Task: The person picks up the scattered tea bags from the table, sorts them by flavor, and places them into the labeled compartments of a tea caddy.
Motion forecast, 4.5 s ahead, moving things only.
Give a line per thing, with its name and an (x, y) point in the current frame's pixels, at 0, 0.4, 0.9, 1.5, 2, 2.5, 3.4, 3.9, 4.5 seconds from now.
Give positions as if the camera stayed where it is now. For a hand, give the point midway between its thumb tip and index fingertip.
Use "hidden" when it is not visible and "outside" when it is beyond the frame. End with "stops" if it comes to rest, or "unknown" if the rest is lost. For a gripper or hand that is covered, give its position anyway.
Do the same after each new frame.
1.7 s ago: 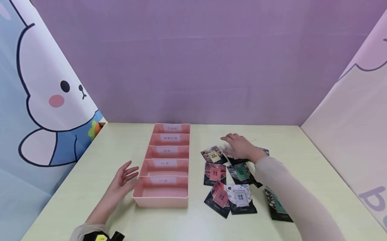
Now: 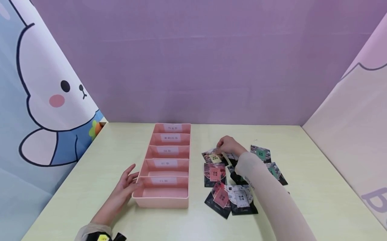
tea bag with yellow label: (215, 158) (215, 156) (215, 153) (212, 148) (209, 140) (207, 134) (196, 120) (190, 117) (183, 124)
right hand: (215, 151) (217, 147) (220, 143) (220, 139) (218, 132) (217, 126) (207, 114) (201, 113) (193, 118)

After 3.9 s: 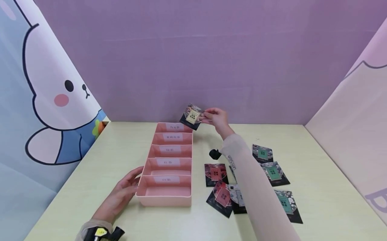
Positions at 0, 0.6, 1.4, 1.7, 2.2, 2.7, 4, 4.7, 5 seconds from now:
tea bag with yellow label: (192, 116) (185, 123) (183, 128) stops
right hand: (203, 112) (195, 118) (191, 126) (190, 128) (191, 126) (197, 126) (219, 140) (235, 141) (233, 145)

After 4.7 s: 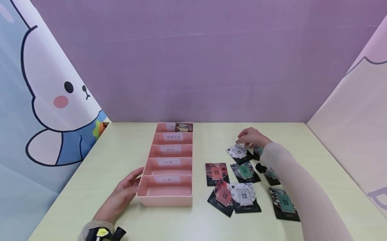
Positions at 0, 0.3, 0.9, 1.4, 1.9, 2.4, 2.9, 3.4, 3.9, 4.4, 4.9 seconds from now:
tea bag with white label: (239, 153) (239, 154) (239, 154) (239, 152) (234, 148) (230, 143) (225, 141) (217, 139) (209, 139) (199, 143) (186, 154)
right hand: (236, 140) (234, 144) (233, 146) (234, 144) (235, 140) (233, 136) (231, 134) (224, 132) (216, 131) (207, 136) (195, 147)

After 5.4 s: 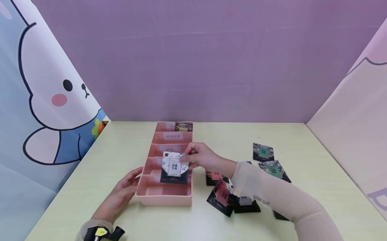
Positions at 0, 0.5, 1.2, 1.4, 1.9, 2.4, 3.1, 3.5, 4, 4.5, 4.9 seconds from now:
tea bag with white label: (175, 167) (169, 181) (174, 188) (176, 186) stops
right hand: (182, 159) (175, 171) (177, 180) (180, 179) (184, 176) (193, 166) (222, 144) (240, 138) (258, 138) (266, 142) (264, 147)

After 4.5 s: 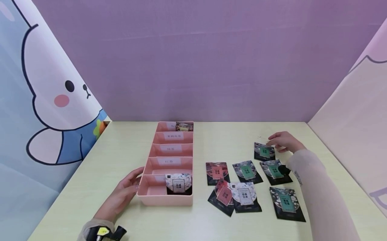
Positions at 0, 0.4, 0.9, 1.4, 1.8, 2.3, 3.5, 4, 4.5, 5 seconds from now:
tea bag with green label: (264, 151) (265, 152) (264, 152) (264, 151) (266, 151) (267, 150) (257, 144) (250, 138) (243, 135) (233, 133)
right hand: (267, 142) (265, 147) (267, 148) (267, 149) (266, 147) (271, 145) (264, 135) (258, 132) (253, 129) (243, 128)

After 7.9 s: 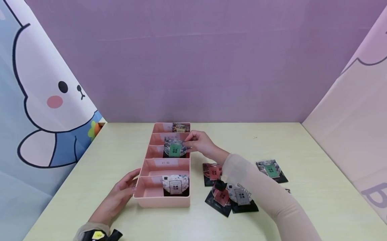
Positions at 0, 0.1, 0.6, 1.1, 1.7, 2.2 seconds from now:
right hand: (183, 144) (182, 145) (182, 147) (185, 148) (187, 145) (194, 144)

